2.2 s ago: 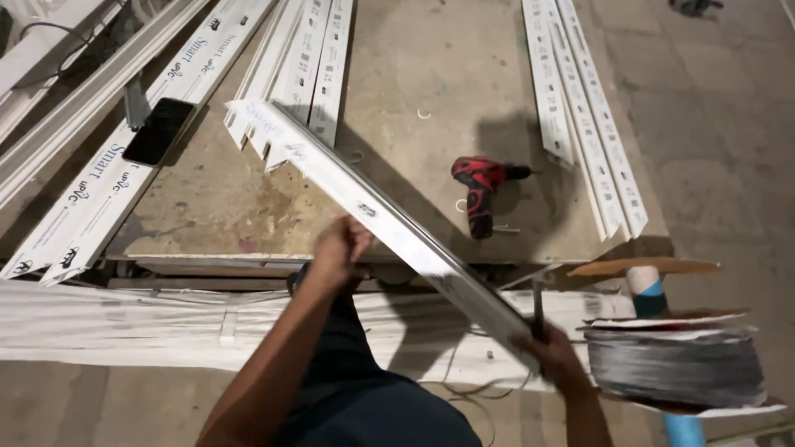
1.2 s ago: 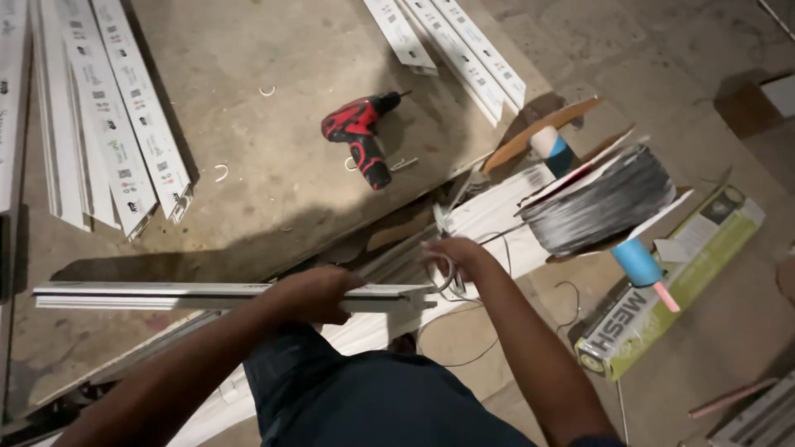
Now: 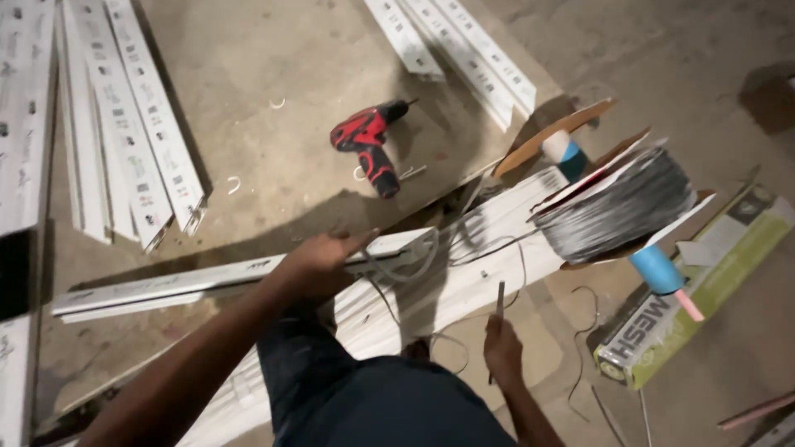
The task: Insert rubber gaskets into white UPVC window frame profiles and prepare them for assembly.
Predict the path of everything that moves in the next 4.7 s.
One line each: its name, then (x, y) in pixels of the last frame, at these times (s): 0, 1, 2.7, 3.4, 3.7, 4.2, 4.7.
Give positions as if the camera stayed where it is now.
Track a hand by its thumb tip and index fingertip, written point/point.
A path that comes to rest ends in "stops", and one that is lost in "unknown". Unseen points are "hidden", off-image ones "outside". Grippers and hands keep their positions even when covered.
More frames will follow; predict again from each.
white UPVC profile with Smart print: (246, 274) (242, 289) (457, 298) (322, 195) (312, 195) (319, 189) (310, 175)
grey gasket strip: (404, 271) (396, 290) (255, 193) (324, 246) (316, 247) (312, 241) (315, 231)
metal scissors: (499, 310) (427, 264) hidden (413, 339) (404, 296) (413, 276) (407, 267)
left hand: (346, 285)/(375, 232) (346, 294)/(378, 254) (249, 198)/(250, 205) (366, 254)/(365, 253) (348, 260)/(349, 269) (344, 251)/(334, 252) (344, 235)/(337, 240)
right hand: (490, 319)/(486, 329) (436, 258)/(437, 256) (565, 372)/(557, 365) (394, 318)/(386, 294) (387, 281)/(397, 304) (395, 272)/(409, 289) (395, 267)/(398, 276)

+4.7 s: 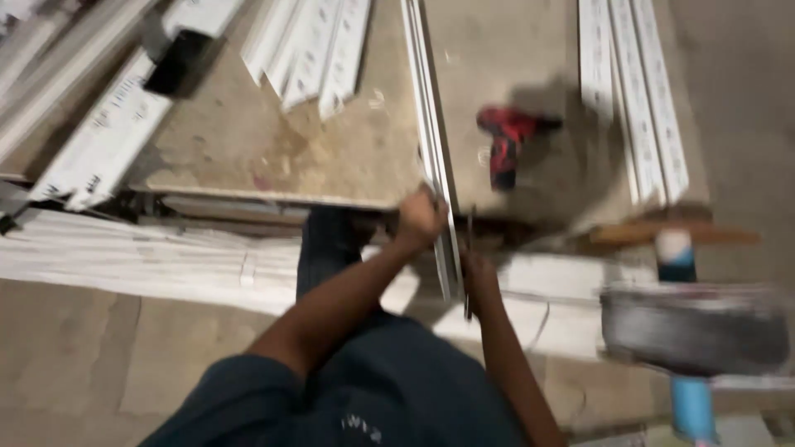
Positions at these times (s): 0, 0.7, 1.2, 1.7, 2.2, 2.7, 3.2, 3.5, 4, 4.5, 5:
white UPVC profile with Smart print: (431, 137) (431, 142) (428, 36) stops
white UPVC profile with QR labels: (595, 52) (595, 52) (595, 52) outside (584, 48) (493, 108) (473, 72) (384, 51) (488, 87) (535, 60) (491, 81)
grey gasket strip: (426, 180) (426, 174) (434, 174) (475, 169) (461, 140) (452, 211) (455, 226) (327, 18) (423, 230) (451, 202) (453, 244)
metal scissors: (470, 261) (464, 261) (523, 89) (618, 86) (601, 141) (561, 305) (514, 96) (596, 235) (644, 288) (523, 207) (500, 245)
left hand: (443, 199)/(433, 200) (442, 196)/(433, 192) (434, 193)/(431, 203) (448, 190)/(441, 188) (441, 183)/(442, 162) (462, 136)/(466, 156) (473, 154)/(476, 139) (302, 101)/(318, 70) (360, 41)/(424, 53) (473, 117)/(494, 147) (476, 166)/(492, 177)
right hand: (462, 254)/(455, 263) (452, 251)/(446, 253) (487, 98)/(500, 102) (588, 100)/(624, 106) (581, 151)/(589, 174) (537, 308)/(551, 290) (531, 73)/(498, 49) (592, 209)/(584, 200) (605, 261)/(592, 261) (494, 219)/(521, 192) (481, 234)/(493, 233)

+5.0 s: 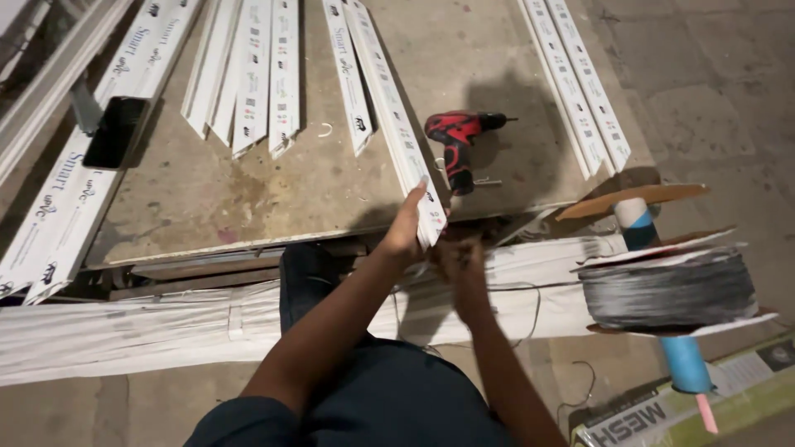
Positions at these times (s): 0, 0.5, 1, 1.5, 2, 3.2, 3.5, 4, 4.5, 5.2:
white UPVC profile with QR labels: (395, 118) (398, 125) (400, 125) (400, 129) (416, 133) (418, 137) (429, 137) (431, 136) (432, 132) (418, 133)
grey gasket strip: (416, 267) (440, 276) (434, 256) (437, 259) (454, 338) (469, 277) (447, 317) (443, 308) (447, 322) (449, 293)
metal scissors: (462, 257) (472, 304) (458, 264) (454, 260) (474, 285) (499, 287) (469, 290) (475, 289) (467, 289) (468, 274)
left hand: (421, 185)/(440, 192) (412, 186)/(432, 203) (411, 196)/(434, 212) (415, 205)/(441, 220) (434, 202)/(453, 224) (434, 194)/(451, 205) (430, 193)/(456, 213) (432, 187)/(460, 210) (433, 187)/(461, 210) (432, 199)/(459, 215)
right hand: (441, 251)/(453, 247) (448, 295)/(459, 296) (435, 258)/(437, 258) (439, 240)/(440, 234) (482, 269)/(484, 270) (488, 262)/(504, 266) (458, 264)/(474, 270) (460, 265)/(476, 268) (457, 262)/(473, 268) (455, 265)/(464, 258)

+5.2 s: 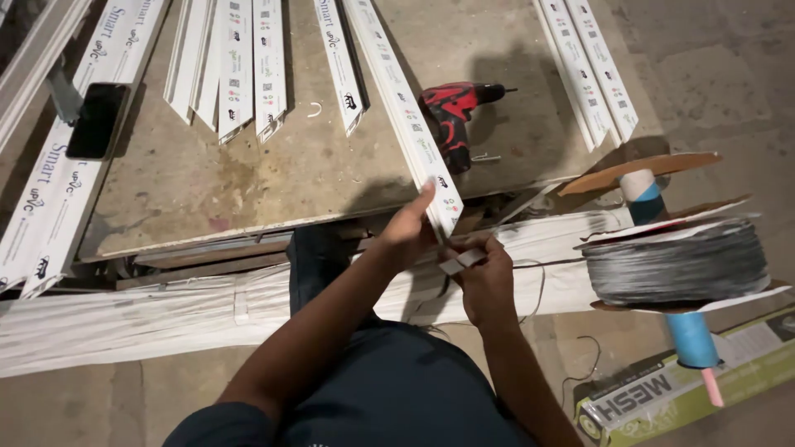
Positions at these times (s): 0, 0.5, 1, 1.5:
white UPVC profile with QR labels: (402, 114) (397, 114) (385, 116) (394, 129)
grey gasket strip: (445, 279) (442, 265) (426, 271) (415, 237)
metal scissors: (465, 260) (465, 228) (445, 252) (464, 255)
left hand: (427, 183)/(456, 198) (441, 230)/(448, 221) (389, 128)/(392, 133) (402, 173)/(400, 173)
right hand: (451, 251)/(460, 243) (464, 209)/(453, 209) (427, 222)/(424, 222) (437, 247)/(434, 248)

